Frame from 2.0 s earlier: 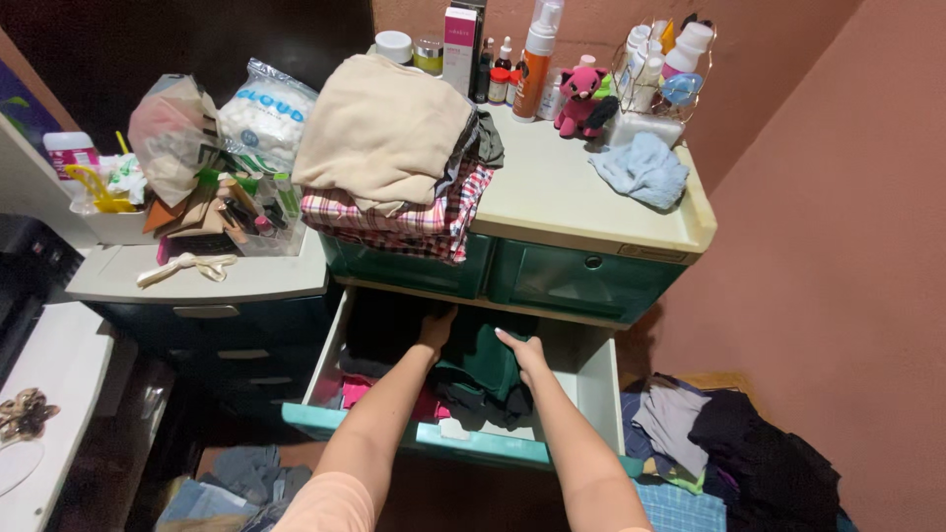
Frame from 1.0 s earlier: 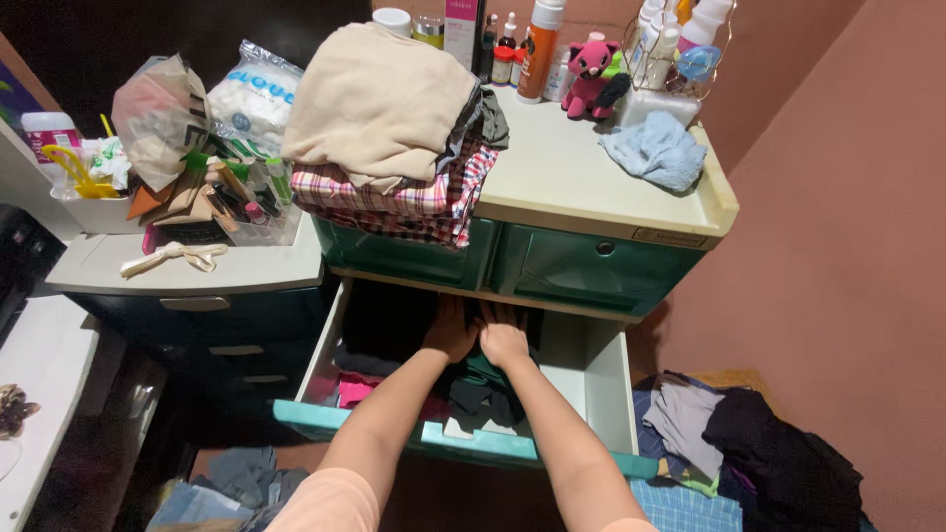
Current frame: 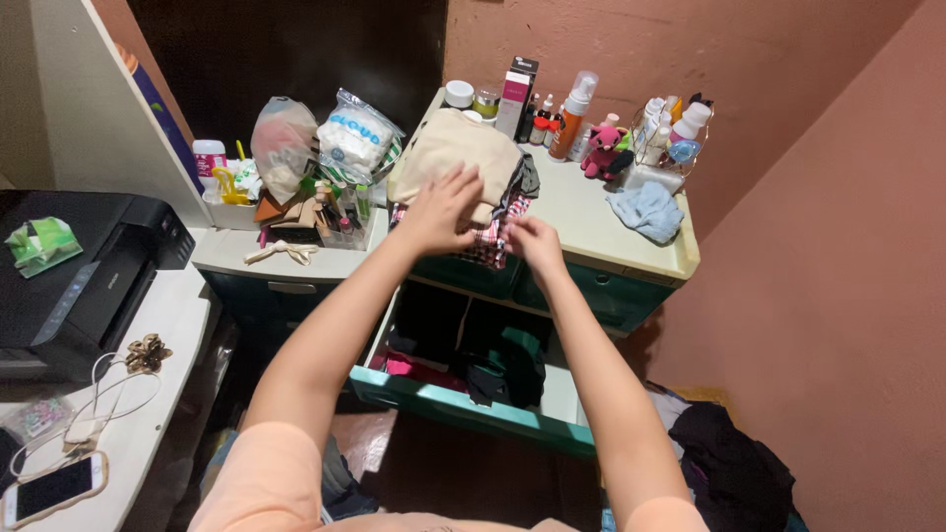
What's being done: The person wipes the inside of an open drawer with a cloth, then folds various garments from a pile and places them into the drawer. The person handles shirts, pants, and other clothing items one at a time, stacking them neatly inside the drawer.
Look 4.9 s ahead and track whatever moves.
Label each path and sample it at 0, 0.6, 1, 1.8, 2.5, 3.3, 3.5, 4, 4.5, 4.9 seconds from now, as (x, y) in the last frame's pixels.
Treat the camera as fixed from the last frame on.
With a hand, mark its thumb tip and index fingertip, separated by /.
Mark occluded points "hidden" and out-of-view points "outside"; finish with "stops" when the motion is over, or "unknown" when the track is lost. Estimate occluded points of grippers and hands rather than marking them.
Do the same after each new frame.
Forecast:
beige folded clothes bundle: (458, 163) (458, 167) (466, 151) (506, 185) (539, 290) (533, 381) (552, 373) (559, 371) stops
olive green garment: (528, 176) (528, 176) (502, 167) (443, 147) (465, 169) stops
left hand: (473, 234)/(479, 179) (471, 226)/(472, 168) (455, 164)/(474, 136) (436, 162)/(425, 151) (505, 220)/(537, 230) (511, 358)/(523, 365) (539, 352)/(544, 351) (556, 352)/(553, 357) (546, 376)/(552, 360) (528, 361)/(522, 317)
right hand: (511, 227)/(507, 225) (503, 198)/(499, 188) (524, 174)/(494, 177) (540, 178)/(529, 172) (570, 280)/(567, 255) (558, 366)/(561, 359) (574, 354)/(580, 347) (574, 356)/(573, 357) (539, 356)/(545, 357) (531, 348)/(539, 337)

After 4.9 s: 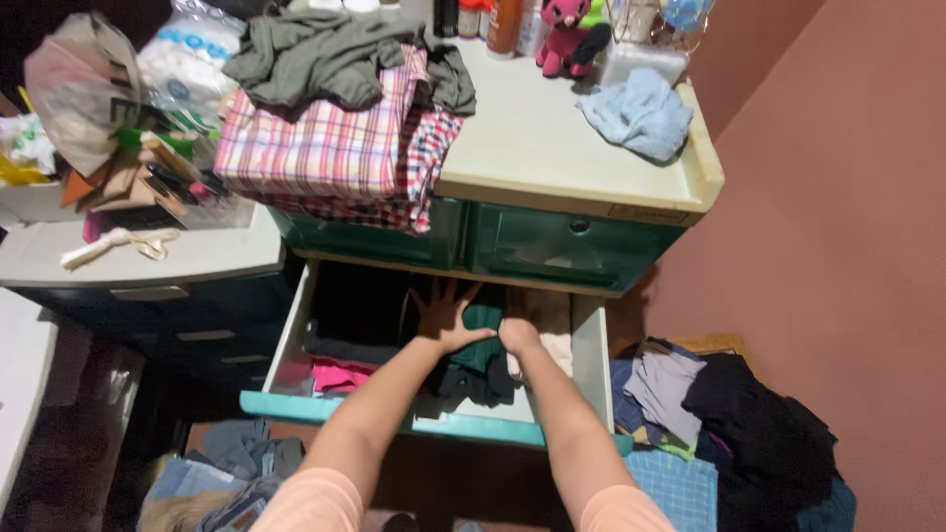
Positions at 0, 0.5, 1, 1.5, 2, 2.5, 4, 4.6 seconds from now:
dark green folded clothes: (475, 331) (474, 342) (453, 357) stops
beige folded clothes bundle: (544, 334) (538, 344) (530, 372) stops
olive green garment: (333, 62) (333, 62) (333, 62) (320, 37) (371, 27) outside (409, 248) (426, 222)
left hand: (495, 336)/(482, 278) (489, 340)/(476, 287) (407, 288)/(424, 273) (287, 56)/(253, 52) (316, 70)/(311, 48) (384, 165)/(333, 51) (417, 137)/(458, 116) (400, 238)/(412, 187)
right hand: (500, 313)/(510, 296) (507, 318)/(514, 297) (469, 308)/(467, 314) (287, 109)/(310, 19) (442, 14)/outside outside (455, 134)/(499, 42) outside

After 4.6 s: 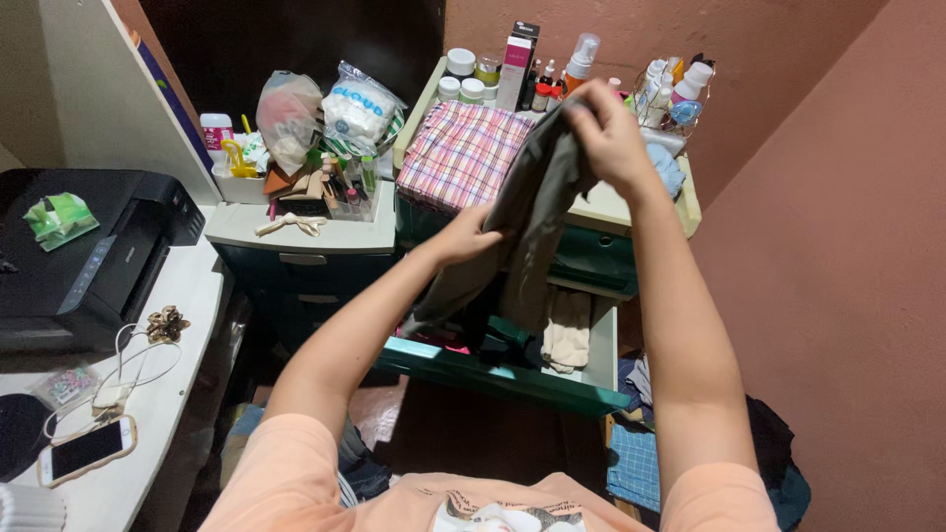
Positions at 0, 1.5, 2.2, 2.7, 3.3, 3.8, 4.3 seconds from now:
olive green garment: (525, 222) (586, 188) (566, 197) (569, 214) (511, 231) (520, 237) (509, 255)
left hand: (506, 231)/(514, 205) (557, 307)/(569, 304) (500, 183)/(506, 191) (505, 216)/(502, 206) (480, 169)/(482, 144) (484, 204)/(472, 188) (507, 206)/(507, 214)
right hand: (569, 111)/(570, 112) (647, 75)/(608, 75) (647, 105)/(640, 114) (665, 109)/(660, 99) (551, 184)/(541, 179) (548, 202)/(553, 179) (534, 207)/(548, 185)

